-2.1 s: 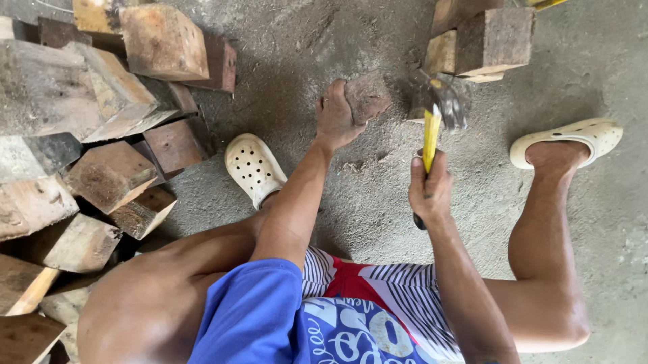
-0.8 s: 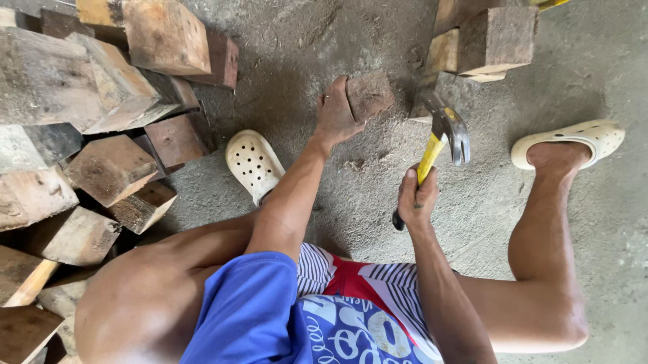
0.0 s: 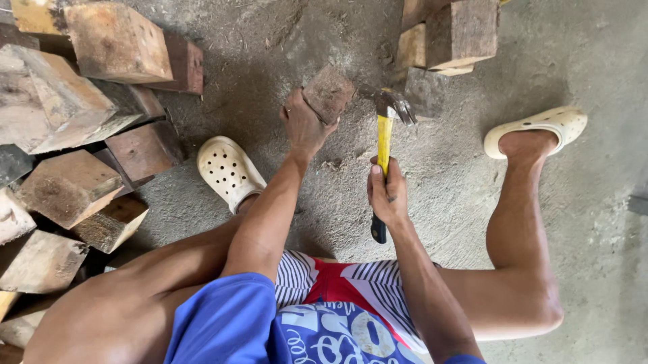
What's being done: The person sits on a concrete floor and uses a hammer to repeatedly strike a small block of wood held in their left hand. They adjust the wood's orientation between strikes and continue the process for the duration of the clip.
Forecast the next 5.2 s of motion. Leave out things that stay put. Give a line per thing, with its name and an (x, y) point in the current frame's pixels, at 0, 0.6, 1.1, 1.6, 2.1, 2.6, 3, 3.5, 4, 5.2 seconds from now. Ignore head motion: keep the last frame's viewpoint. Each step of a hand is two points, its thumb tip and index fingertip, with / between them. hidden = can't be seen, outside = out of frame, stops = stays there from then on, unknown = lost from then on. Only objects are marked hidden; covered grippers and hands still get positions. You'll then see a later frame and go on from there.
claw hammer with yellow and black handle: (384, 154) (388, 116) (398, 166) (385, 176) (385, 175) (361, 160) (360, 164) (392, 160) (416, 147) (386, 154)
small reddish-brown wood block: (327, 94) (330, 97) (329, 100) (323, 84) (312, 108) (308, 111) (309, 112) (320, 114) (323, 112) (322, 107)
left hand: (343, 122)/(307, 85) (341, 123)/(305, 85) (342, 132)/(308, 84) (348, 94)/(291, 68) (300, 133)/(321, 77) (307, 129)/(317, 79) (307, 125)/(317, 82) (332, 146)/(303, 94) (332, 143)/(299, 94) (323, 139)/(323, 87)
right hand: (375, 166)/(371, 165) (379, 128)/(385, 134) (394, 179)/(393, 187) (379, 183)/(378, 187) (379, 181)/(375, 183) (354, 166)/(357, 167) (352, 169)/(353, 170) (390, 164)/(378, 168) (395, 153)/(384, 160) (371, 164)/(375, 165)

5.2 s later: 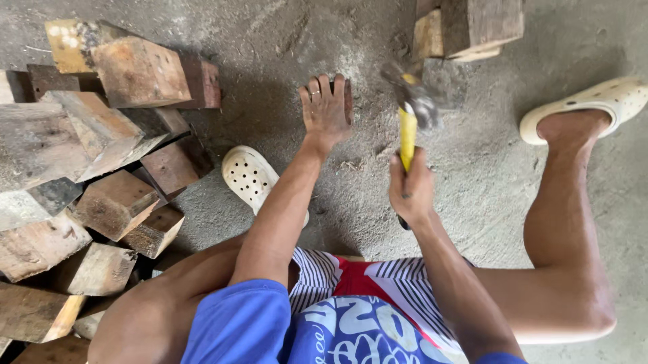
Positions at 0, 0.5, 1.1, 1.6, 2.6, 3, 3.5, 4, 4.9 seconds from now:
claw hammer with yellow and black handle: (407, 147) (385, 151) (450, 148) (430, 145) (350, 164) (420, 151) (399, 141) (417, 145) (359, 153)
small reddish-brown wood block: (340, 102) (338, 105) (351, 112) (352, 104) (357, 95) (346, 96) (345, 97) (350, 88) (356, 86)
left hand: (345, 134)/(339, 82) (339, 123)/(338, 79) (356, 142)/(324, 94) (359, 138)/(324, 90) (361, 130)/(352, 101) (349, 123)/(348, 68) (343, 118)/(343, 73) (354, 126)/(333, 70) (364, 131)/(338, 84)
right hand: (392, 159)/(397, 159) (382, 152)/(385, 153) (445, 156)/(425, 161) (416, 148)/(400, 161) (354, 166)/(353, 177) (406, 159)/(409, 162) (388, 150)/(391, 153) (413, 148)/(403, 155) (360, 156)/(357, 168)

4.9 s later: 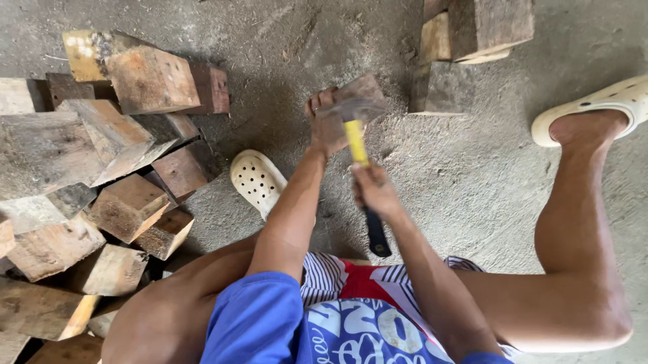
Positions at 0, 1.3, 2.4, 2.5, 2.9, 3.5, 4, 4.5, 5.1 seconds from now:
claw hammer with yellow and black handle: (361, 162) (383, 163) (380, 158) (392, 153) (391, 161) (471, 163) (449, 169) (384, 162) (400, 153)
small reddish-brown wood block: (359, 96) (348, 115) (348, 109) (353, 108) (352, 106) (355, 104) (355, 106) (343, 106) (338, 109)
left hand: (367, 140)/(341, 94) (353, 117)/(353, 85) (363, 141)/(332, 95) (360, 142)/(331, 93) (357, 139)/(327, 94) (360, 139)/(330, 92) (355, 137)/(332, 86) (349, 126)/(341, 70) (346, 126)/(342, 71)
right hand: (362, 165)/(359, 176) (379, 166)/(384, 169) (390, 154)/(381, 169) (399, 151)/(389, 166) (395, 160)/(385, 173) (444, 161)/(426, 173) (434, 170)/(430, 175) (380, 166)/(383, 166) (387, 157)/(385, 165)

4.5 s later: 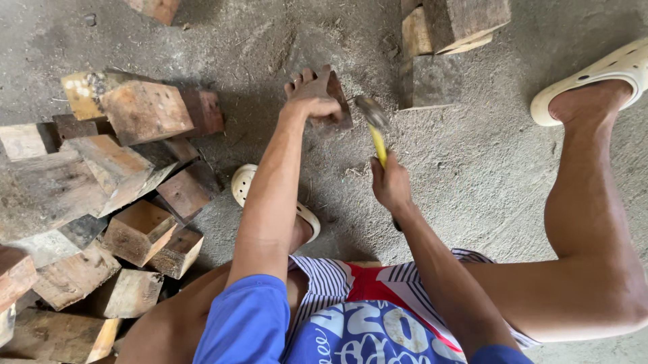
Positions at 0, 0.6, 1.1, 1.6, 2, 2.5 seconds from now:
claw hammer with yellow and black handle: (382, 154) (396, 143) (408, 157) (448, 84) (444, 100) (418, 131)
small reddish-brown wood block: (333, 103) (329, 107) (340, 94) (350, 100) stops
left hand: (342, 122)/(327, 66) (339, 122)/(329, 67) (346, 132)/(318, 71) (360, 135)/(324, 87) (353, 138)/(331, 81) (350, 142)/(335, 80)
right hand: (378, 159)/(382, 158) (382, 149)/(381, 157) (401, 155)/(397, 165) (441, 94)/(429, 101) (427, 113)/(424, 123) (422, 124)/(419, 135)

